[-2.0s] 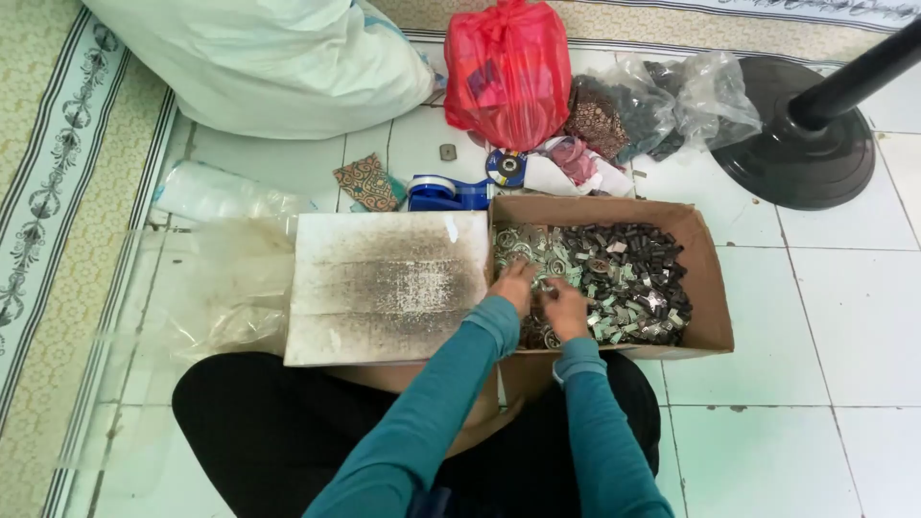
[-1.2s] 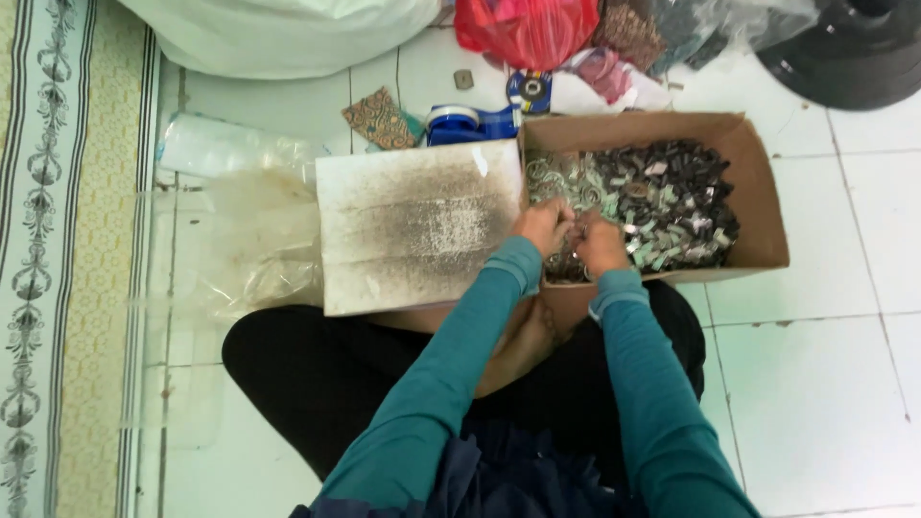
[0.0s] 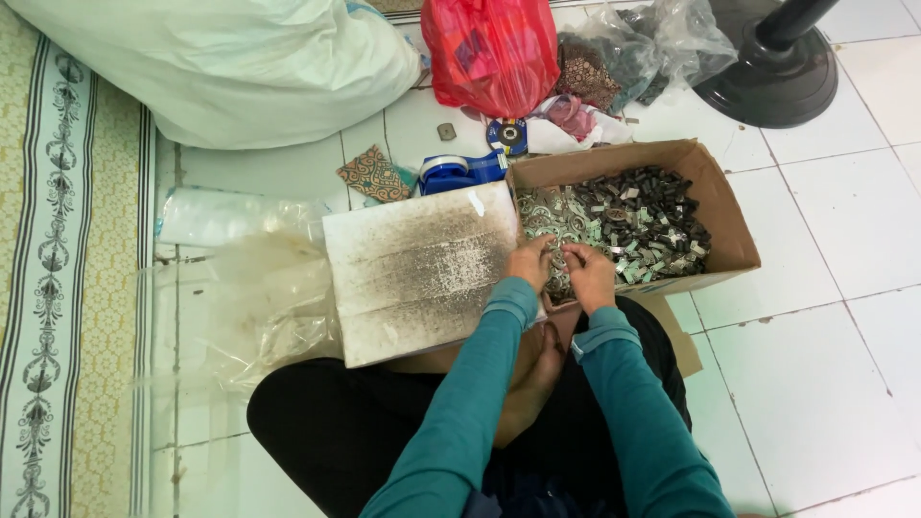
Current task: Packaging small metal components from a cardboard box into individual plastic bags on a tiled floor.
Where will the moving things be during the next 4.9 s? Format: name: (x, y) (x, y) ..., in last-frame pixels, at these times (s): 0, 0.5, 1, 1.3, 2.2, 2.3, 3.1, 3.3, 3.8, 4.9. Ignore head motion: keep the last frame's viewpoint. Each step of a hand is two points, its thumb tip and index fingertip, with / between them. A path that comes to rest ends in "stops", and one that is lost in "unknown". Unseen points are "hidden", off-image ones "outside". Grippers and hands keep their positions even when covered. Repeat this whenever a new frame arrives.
round silver metal buckle: hidden hidden hidden (548, 244) (445, 235) stops
round silver metal buckle: hidden hidden hidden hidden hidden hidden (568, 239) (561, 242) (448, 262) (451, 261)
left hand: (547, 252)/(553, 234) (550, 271)/(561, 257) (543, 268)/(551, 250) (526, 246)/(525, 224) (481, 229)/(486, 213) (537, 226)/(548, 213) (569, 250)/(571, 239) (563, 244)/(559, 237) (448, 259)/(431, 241) (564, 272)/(561, 252)
right hand: (567, 253)/(561, 247) (562, 272)/(556, 262) (557, 264)/(553, 259) (558, 243)/(557, 240) (499, 212)/(497, 206) (546, 214)/(545, 207) (575, 243)/(576, 236) (571, 240)/(571, 234) (479, 239)/(472, 230) (581, 255)/(583, 240)

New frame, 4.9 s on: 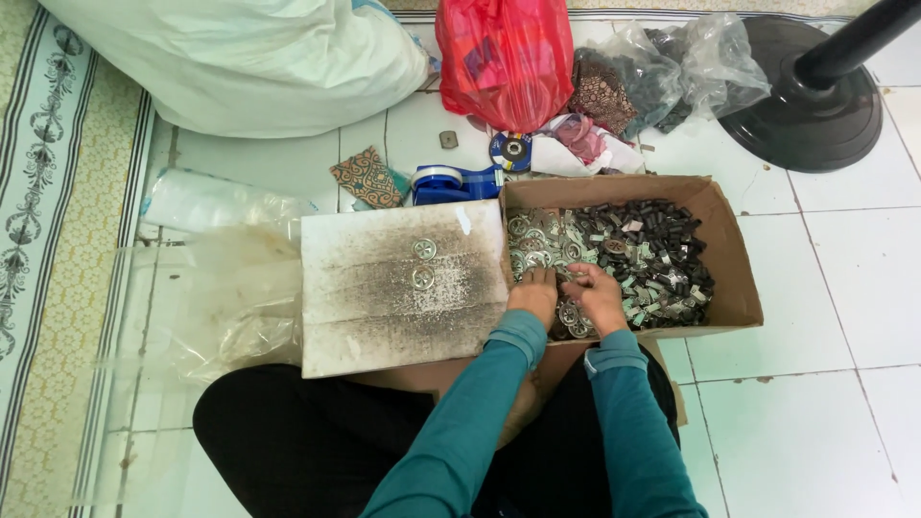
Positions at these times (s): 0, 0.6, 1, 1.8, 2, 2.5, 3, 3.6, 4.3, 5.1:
round bronze metal buckle: hidden (507, 283) (409, 292) stops
round silver metal buckle: hidden hidden hidden hidden (550, 285) (483, 281) (404, 276) stops
round silver metal buckle: hidden hidden hidden hidden hidden hidden hidden (543, 265) (435, 262) (435, 262)
left hand: (547, 299)/(547, 277) (495, 289)/(500, 276) (405, 300)/(400, 281) (542, 302)/(542, 292) (543, 295)/(551, 277) (416, 273)/(413, 250) (545, 295)/(548, 282) (537, 274)/(536, 253) (464, 265)/(469, 250) (531, 303)/(538, 275)
right hand: (564, 284)/(569, 269) (515, 286)/(517, 274) (458, 284)/(451, 273) (558, 297)/(557, 288) (552, 287)/(553, 280) (449, 271)/(442, 258) (559, 285)/(555, 272) (547, 271)/(546, 258) (521, 251)/(517, 241) (541, 291)/(539, 287)

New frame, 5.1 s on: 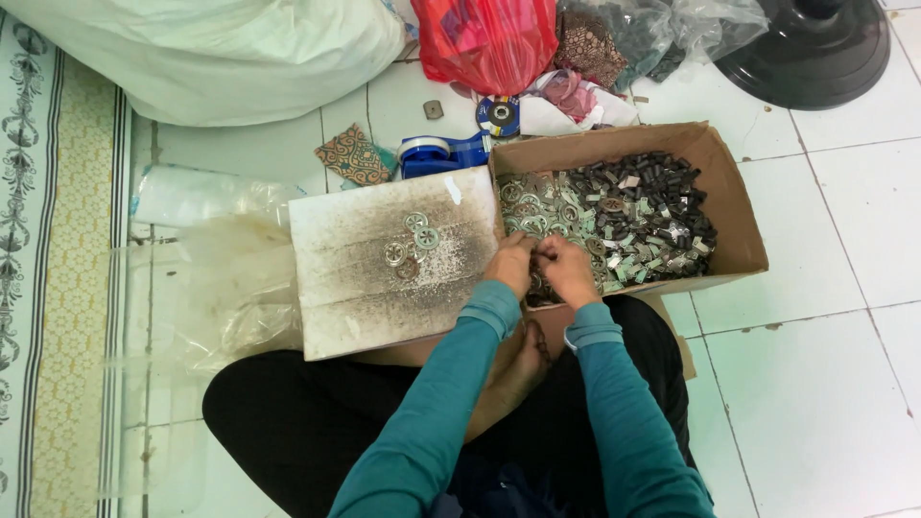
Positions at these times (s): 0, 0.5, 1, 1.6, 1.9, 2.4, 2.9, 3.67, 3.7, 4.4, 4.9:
round bronze metal buckle: hidden (503, 245) (471, 247) (433, 249) stops
round silver metal buckle: hidden hidden hidden hidden hidden (508, 218) (446, 242) stops
left hand: (530, 269)/(536, 240) (496, 246)/(502, 238) (428, 250)/(435, 236) (512, 241)/(518, 232) (514, 237)/(515, 235) (504, 210)/(509, 204) (436, 215)/(441, 202) (519, 225)/(518, 226) (519, 224)/(519, 224) (439, 234)/(438, 214) (513, 239)/(525, 228)
right hand: (538, 256)/(537, 252) (504, 251)/(508, 244) (489, 235)/(478, 221) (528, 239)/(533, 230) (528, 238)/(532, 230) (511, 209)/(512, 204) (497, 194)/(494, 187) (533, 215)/(529, 215) (533, 214)/(528, 215) (458, 221)/(451, 217) (531, 250)/(530, 236)

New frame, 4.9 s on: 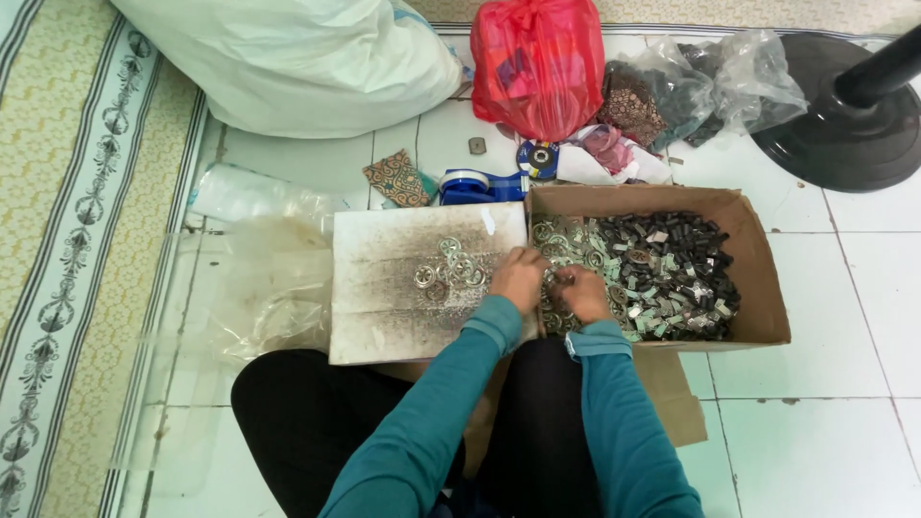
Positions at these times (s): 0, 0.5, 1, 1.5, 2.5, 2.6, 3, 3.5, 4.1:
round silver metal buckle: hidden hidden hidden (546, 262) (474, 272) (473, 271) (464, 259) hidden hidden
left hand: (537, 277)/(549, 268) (545, 277)/(538, 278) (552, 284)/(547, 276) (535, 263)/(540, 250) (462, 268)/(463, 258) (460, 268)/(460, 258) (448, 263)/(449, 248) (421, 282)/(422, 264) (298, 304)/(299, 283)
right hand: (552, 289)/(553, 276) (552, 293)/(549, 273) (553, 295)/(553, 286) (553, 258)/(554, 257) (476, 259)/(475, 254) (479, 257)/(477, 254) (480, 257)/(474, 251) (469, 283)/(462, 270) (351, 296)/(344, 293)

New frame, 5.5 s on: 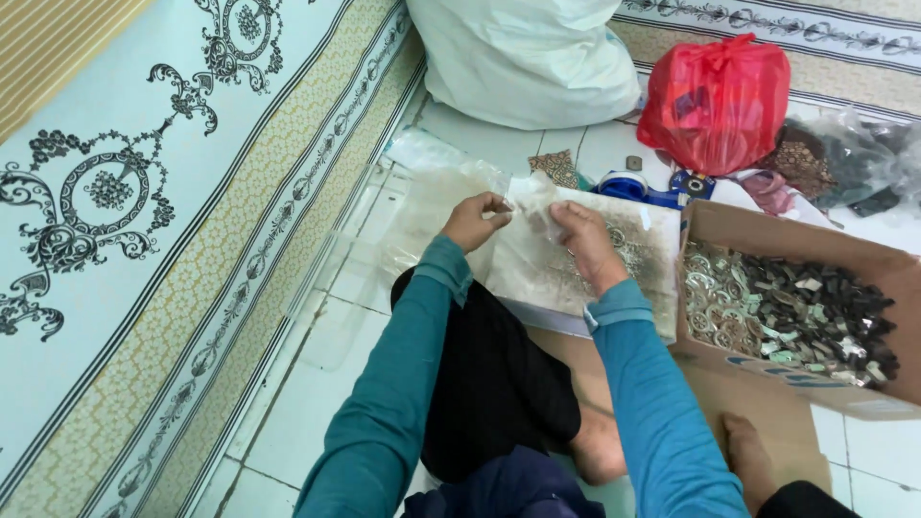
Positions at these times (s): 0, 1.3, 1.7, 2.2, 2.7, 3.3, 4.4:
small clear plastic bag: (530, 230) (639, 179) (637, 231) (595, 221) (606, 224) (588, 192) (619, 215)
left hand: (508, 219)/(509, 208) (569, 156)/(549, 131) (674, 208)/(666, 147) (567, 203)/(587, 173) (577, 228)/(599, 222) (567, 192)/(594, 179) (591, 212)/(610, 206)
right hand: (550, 207)/(548, 209) (672, 140)/(691, 164) (665, 174)/(687, 193) (602, 217)/(614, 204) (614, 231)/(621, 207) (623, 265)/(619, 257) (640, 223)/(639, 214)

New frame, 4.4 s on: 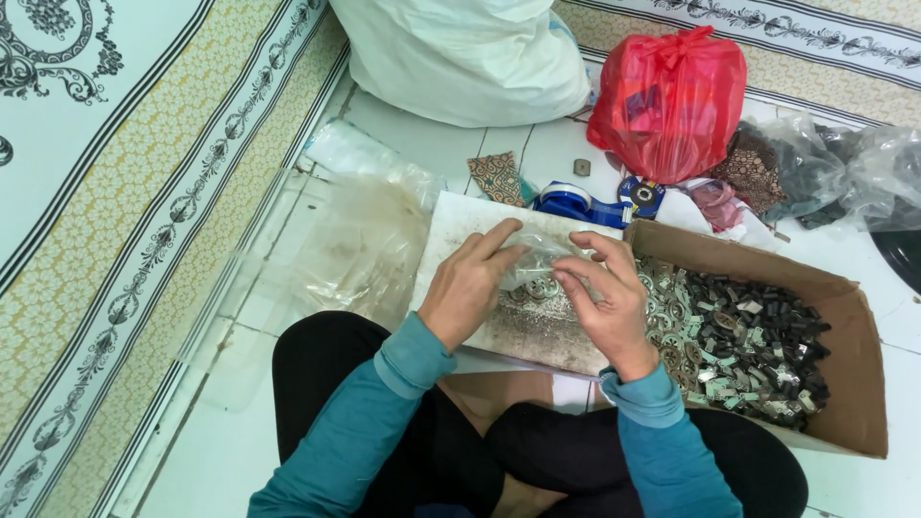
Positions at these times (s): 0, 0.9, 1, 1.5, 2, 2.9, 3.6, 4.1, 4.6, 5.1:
small clear plastic bag: (532, 262) (511, 271) (520, 276) (528, 272) (486, 205) (530, 264) (541, 261) (525, 250) (517, 251) (547, 267)
left hand: (500, 258)/(522, 251) (510, 271)/(530, 251) (501, 270)/(520, 252) (511, 266)/(533, 246) (455, 200)/(488, 177) (493, 245)/(514, 219) (510, 245)/(530, 219) (493, 237)/(514, 209) (490, 243)/(508, 209) (518, 253)/(536, 222)
right hand: (557, 271)/(556, 261) (548, 290)/(551, 283) (562, 278)/(566, 268) (544, 269)/(544, 258) (510, 287)/(518, 264) (572, 242)/(571, 229) (579, 254)/(574, 248) (574, 246)/(575, 238) (557, 276)/(562, 271) (586, 237)/(588, 224)

